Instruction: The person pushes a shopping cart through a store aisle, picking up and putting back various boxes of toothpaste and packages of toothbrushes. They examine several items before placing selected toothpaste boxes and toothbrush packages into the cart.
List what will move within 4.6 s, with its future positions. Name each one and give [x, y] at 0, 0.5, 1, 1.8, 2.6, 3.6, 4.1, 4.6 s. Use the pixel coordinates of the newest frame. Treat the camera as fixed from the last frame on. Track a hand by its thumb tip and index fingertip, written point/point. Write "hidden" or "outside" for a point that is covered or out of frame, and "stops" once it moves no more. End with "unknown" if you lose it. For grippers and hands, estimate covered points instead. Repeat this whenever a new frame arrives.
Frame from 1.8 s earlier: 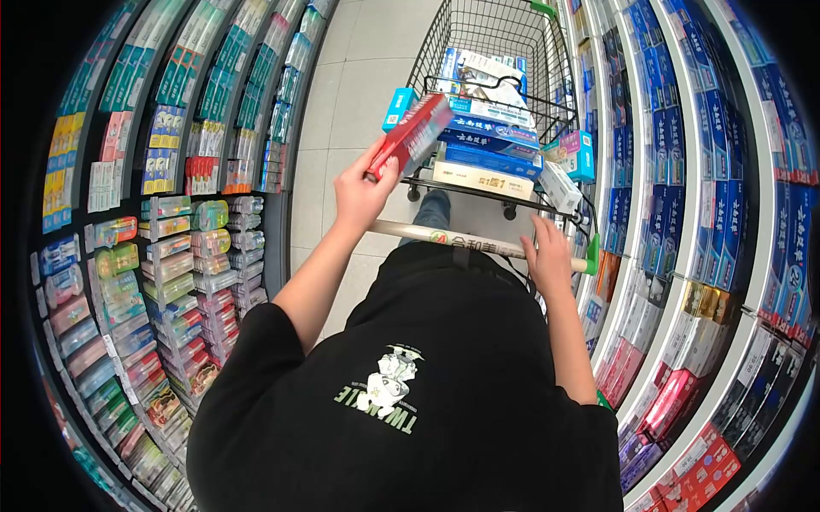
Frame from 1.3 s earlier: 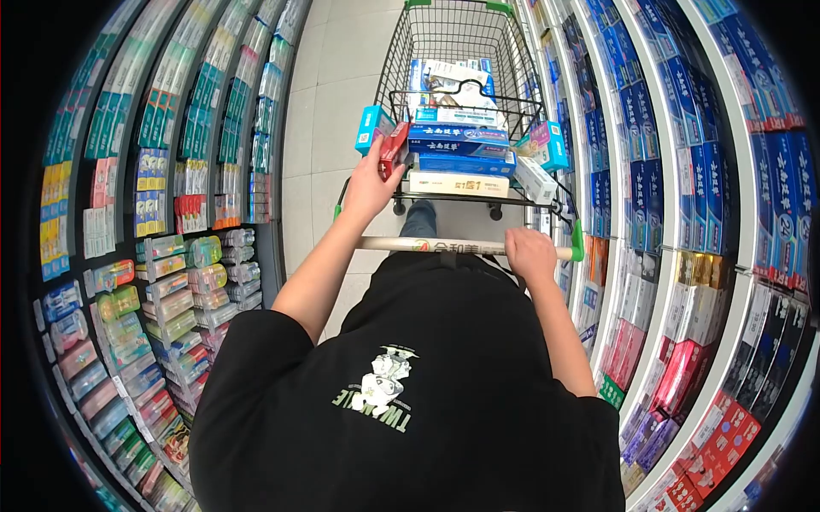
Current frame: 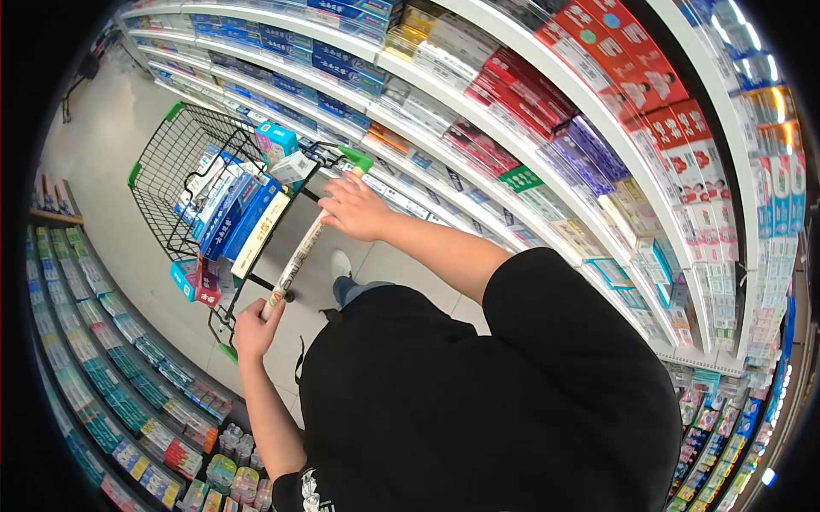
shopping cart with green trim: [237, 211] [279, 262] [314, 290] [369, 305] [436, 366] [503, 361] [522, 396] [536, 420]
purple toothpaste box: hidden hidden [597, 155] [465, 274] [479, 504] stops
left hand: [282, 303]/[265, 317] [327, 343]/[308, 361] [372, 369]/[352, 383] [427, 371]/[406, 393] [492, 391]/[475, 412] [518, 402]/[511, 421] [548, 407]/[536, 423] [558, 429]/[546, 435]
right hand: [323, 222]/[324, 206] [367, 265]/[360, 239] [574, 178]/[598, 156] [480, 266]/[471, 250] [460, 328]/[454, 323] [549, 346]/[543, 341] [567, 358]/[560, 350] [570, 375]/[569, 369]

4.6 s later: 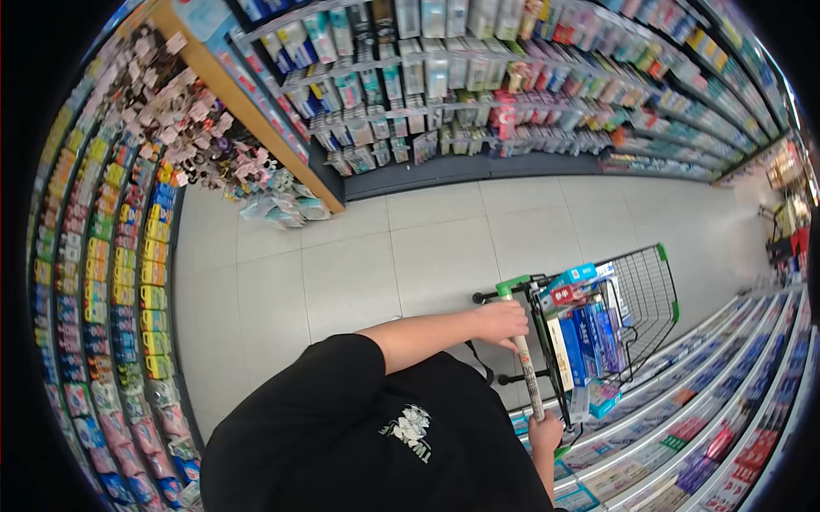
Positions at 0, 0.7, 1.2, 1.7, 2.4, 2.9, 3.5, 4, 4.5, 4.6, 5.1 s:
shopping cart with green trim: [589, 340] [536, 284] [506, 217] [490, 179] [451, 167] [440, 156] [390, 117] [405, 136] [402, 131] [416, 147] [430, 160]
blue, white and yellow toothbrush pack: hidden [297, 45] [297, 45] [297, 45] [299, 48] [303, 64] [320, 110] [389, 128] [389, 108] stops
left hand: [511, 353]/[518, 333] [432, 284]/[455, 265] [410, 210]/[430, 201] [346, 89]/[349, 88] [296, 56]/[296, 57] [297, 77]/[299, 77] [327, 124]/[331, 126] [334, 156]/[339, 142] [335, 153]/[341, 146] [336, 155]/[344, 148] [357, 49]/[355, 42]
right hand: [534, 417]/[541, 419] [480, 369]/[491, 379] [446, 293]/[458, 310] [421, 240]/[434, 263] [386, 223]/[394, 242] [365, 218]/[374, 236] [333, 140]/[350, 141] [425, 188]/[428, 191] [393, 202]/[399, 210] [374, 201]/[373, 213] [378, 197]/[373, 212]

